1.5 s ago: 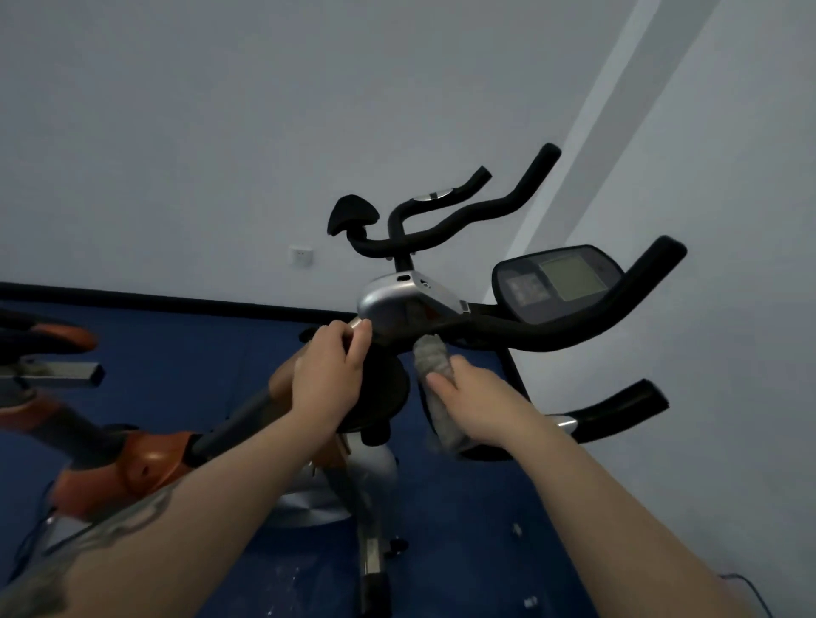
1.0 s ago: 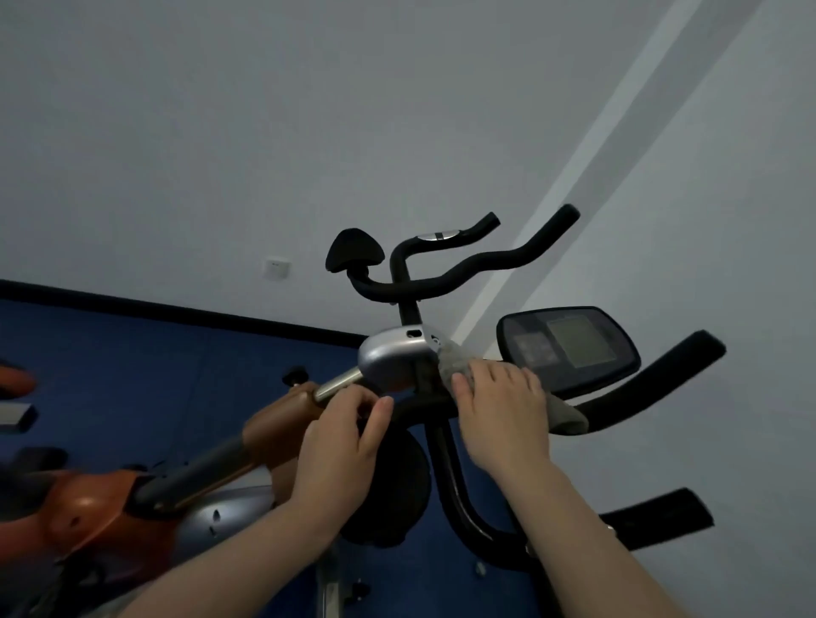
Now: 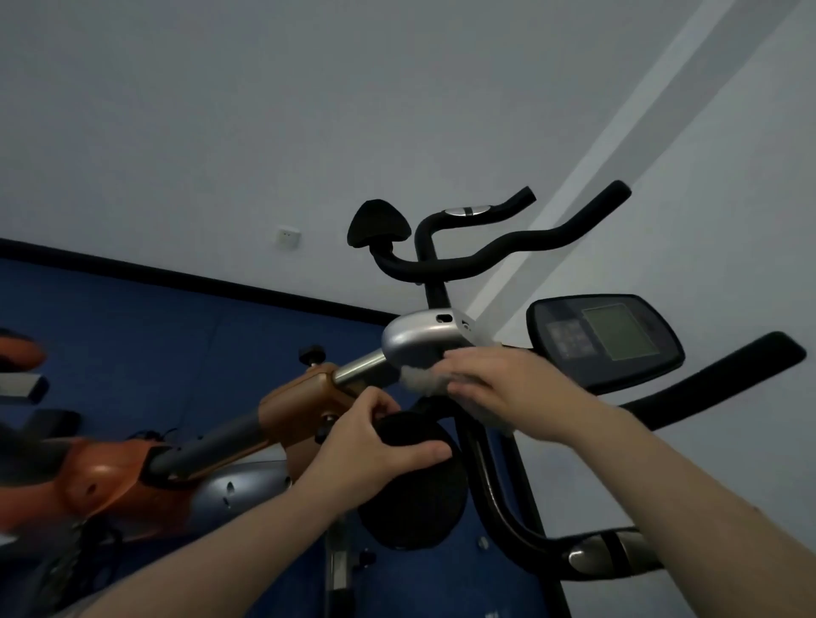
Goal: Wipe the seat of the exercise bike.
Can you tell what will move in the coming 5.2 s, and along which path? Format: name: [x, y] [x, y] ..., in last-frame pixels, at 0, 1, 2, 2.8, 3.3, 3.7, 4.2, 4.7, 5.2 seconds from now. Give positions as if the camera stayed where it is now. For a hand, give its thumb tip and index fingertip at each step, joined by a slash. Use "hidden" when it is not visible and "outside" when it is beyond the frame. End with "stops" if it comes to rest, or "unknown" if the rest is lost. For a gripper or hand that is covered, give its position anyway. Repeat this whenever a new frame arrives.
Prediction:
gray cleaning cloth: [444, 385] [547, 396] [519, 371] [523, 376] [537, 369] [477, 370] [448, 369] [456, 372] [450, 362]
left hand: [450, 455]/[405, 417] [459, 418]/[453, 387] [447, 383]/[454, 377] [432, 385]/[446, 384] [437, 379]/[453, 381] [409, 348]/[417, 307] [419, 345]/[432, 303] [416, 334]/[435, 303] [422, 329]/[437, 305]
right hand: [449, 381]/[429, 372] [536, 368]/[532, 376] [530, 387]/[529, 373] [531, 399]/[519, 378] [542, 333]/[556, 325] [478, 358]/[464, 367] [444, 335]/[468, 354] [447, 351]/[464, 361] [434, 338]/[470, 357]

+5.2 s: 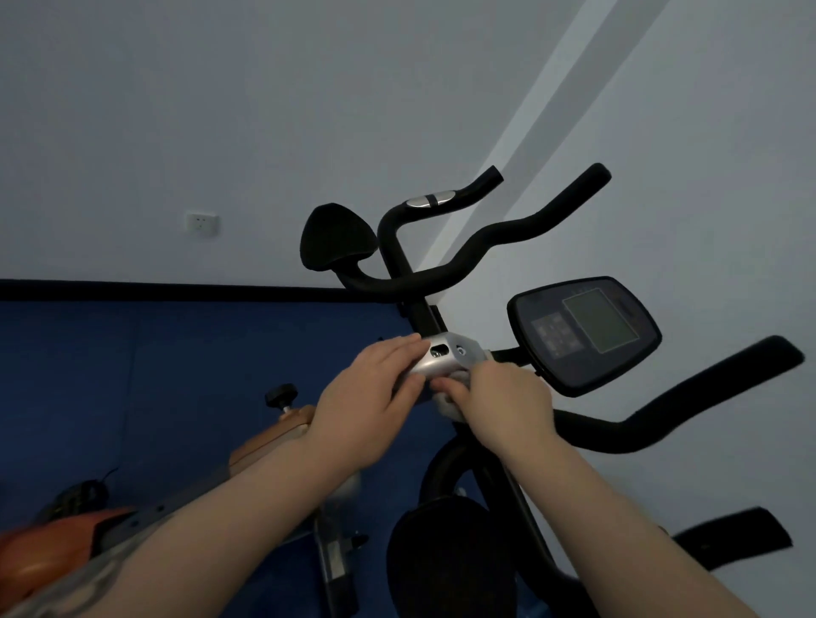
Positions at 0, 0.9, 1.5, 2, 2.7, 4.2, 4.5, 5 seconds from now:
gray cleaning cloth: [450, 395] [457, 409] [459, 399] [490, 405] [529, 426] [739, 371] [714, 366] [716, 392]
left hand: [419, 371]/[429, 336] [415, 372]/[426, 340] [416, 370]/[426, 339] [422, 373]/[431, 338] [490, 417]/[513, 389] [627, 389]/[592, 400] [637, 392]/[598, 426] [622, 397]/[582, 403]
right hand: [431, 374]/[468, 382] [438, 392]/[459, 393] [454, 385]/[469, 398] [487, 389]/[488, 403] [522, 449]/[527, 413] [806, 310]/[749, 319] [770, 310]/[720, 308] [749, 326]/[714, 335]

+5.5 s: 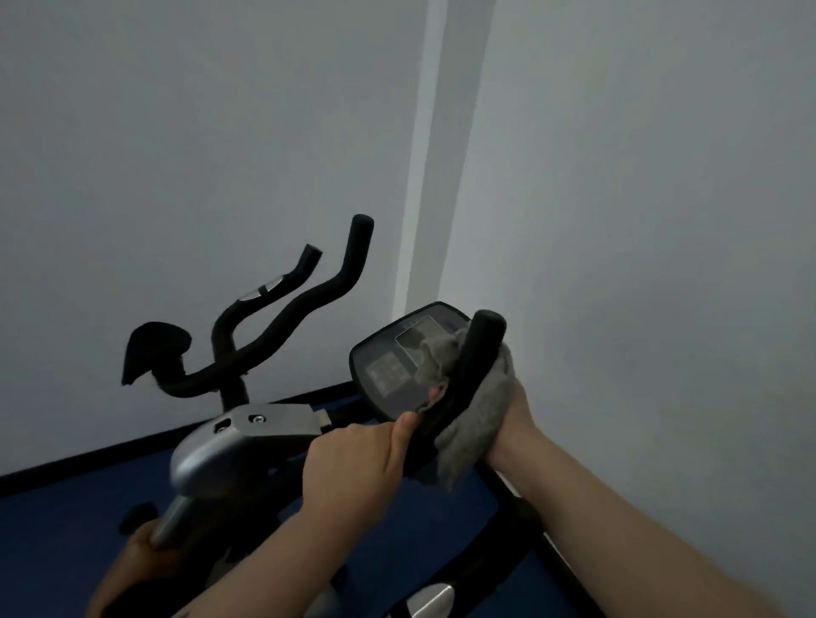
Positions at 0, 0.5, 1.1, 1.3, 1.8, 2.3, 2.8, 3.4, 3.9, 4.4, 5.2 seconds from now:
gray cleaning cloth: [472, 408] [489, 331] [459, 411] [468, 380] [465, 393] [472, 366] [462, 396] [494, 358] [432, 359] [433, 401] [470, 393]
left hand: [405, 416]/[382, 462] [407, 414]/[375, 459] [408, 416]/[367, 446] [406, 409]/[365, 446] [406, 406]/[371, 462] [408, 407]/[369, 452] [419, 413]/[368, 453] [413, 405]/[371, 459] [394, 436]/[372, 470] [382, 458]/[386, 438] [370, 464]/[367, 442]
right hand: [484, 341]/[456, 374] [505, 281]/[465, 281] [500, 351]/[446, 345] [513, 301]/[448, 315] [508, 338]/[444, 342] [501, 302]/[448, 316] [500, 340]/[443, 345] [505, 318]/[491, 302] [431, 363]/[418, 327] [415, 415]/[413, 382] [372, 423]/[379, 415]

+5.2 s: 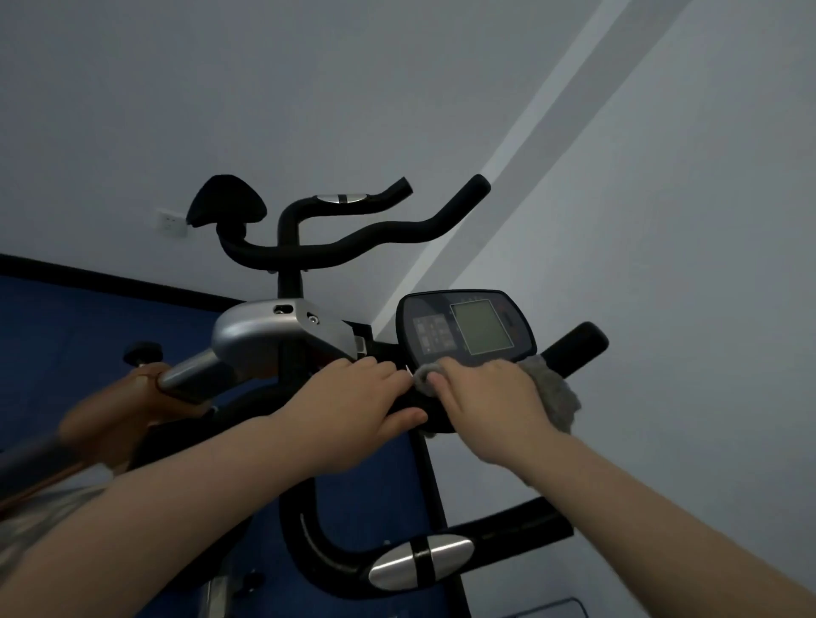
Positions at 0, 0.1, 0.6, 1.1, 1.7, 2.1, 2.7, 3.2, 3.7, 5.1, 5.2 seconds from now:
gray cleaning cloth: [535, 389] [507, 407] [473, 440] [433, 441] [390, 414] [366, 408] [317, 374] [372, 460] [360, 532] [290, 361] [294, 366]
left hand: [427, 409]/[414, 387] [415, 404]/[405, 384] [406, 400]/[406, 378] [383, 408]/[399, 347] [303, 404]/[313, 385] [268, 395]/[278, 388] [254, 402]/[267, 377] [354, 447]/[382, 397] [343, 421]/[362, 420] [232, 368]/[246, 366] [231, 370]/[244, 372]
right hand: [433, 374]/[432, 369] [432, 380]/[429, 336] [445, 435]/[433, 372] [418, 418]/[424, 379] [398, 388]/[390, 353] [379, 391]/[376, 336] [311, 408]/[287, 357] [395, 450]/[392, 399] [375, 552]/[397, 446] [280, 369]/[286, 339] [279, 380]/[285, 351]

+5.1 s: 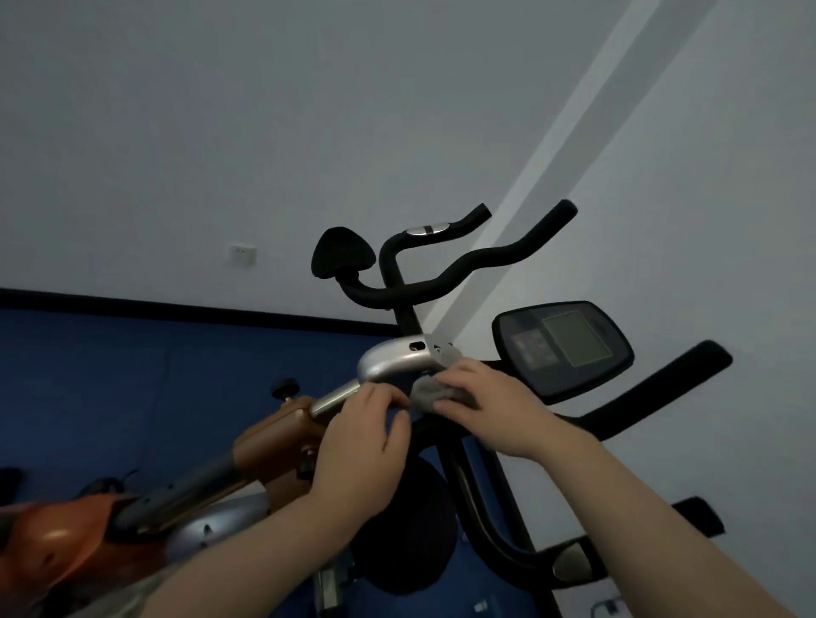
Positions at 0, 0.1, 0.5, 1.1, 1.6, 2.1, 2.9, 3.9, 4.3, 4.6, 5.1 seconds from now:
gray cleaning cloth: [436, 392] [441, 396] [429, 386] [432, 394] [476, 485] [468, 446] [464, 465] [515, 534] [538, 551] [555, 548] [566, 545]
left hand: [404, 406]/[412, 402] [405, 408]/[412, 407] [408, 409]/[414, 411] [406, 410]/[414, 426] [417, 446]/[426, 444] [416, 445]/[425, 450] [417, 444]/[424, 455] [488, 478]/[504, 474] [511, 494]/[486, 506] [505, 494]/[477, 511] [502, 495]/[476, 515]
right hand: [433, 401]/[426, 372] [435, 410]/[427, 383] [429, 392]/[431, 384] [435, 408]/[433, 398] [455, 492]/[469, 479] [461, 429]/[467, 427] [443, 472]/[468, 455] [517, 539]/[533, 526] [530, 550]/[549, 533] [550, 548]/[573, 524] [567, 537]/[595, 518]

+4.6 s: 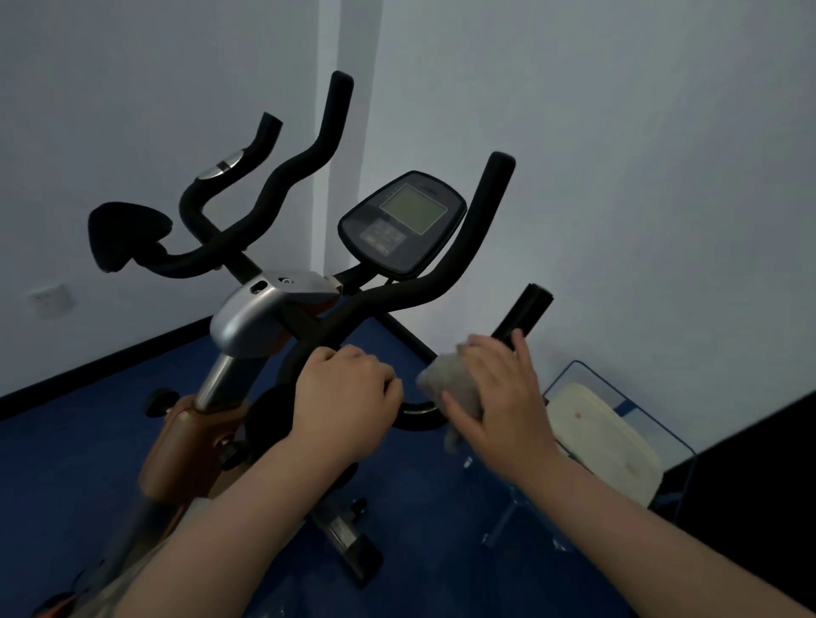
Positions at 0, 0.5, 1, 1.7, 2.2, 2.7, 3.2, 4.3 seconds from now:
gray cleaning cloth: [449, 384] [457, 376] [420, 395] [375, 378] [375, 372] [361, 360] [379, 374] [373, 389]
left hand: [393, 367]/[382, 395] [389, 370]/[379, 399] [313, 401]/[330, 377] [307, 394]/[315, 360] [306, 396]/[318, 363] [304, 398]/[293, 339] [303, 395]/[288, 338] [332, 381]/[334, 374]
right hand: [443, 385]/[457, 359] [452, 370]/[472, 344] [410, 387]/[434, 381] [357, 388]/[378, 348] [359, 366]/[383, 340] [345, 367]/[364, 330] [356, 374]/[378, 374] [350, 396]/[374, 377]

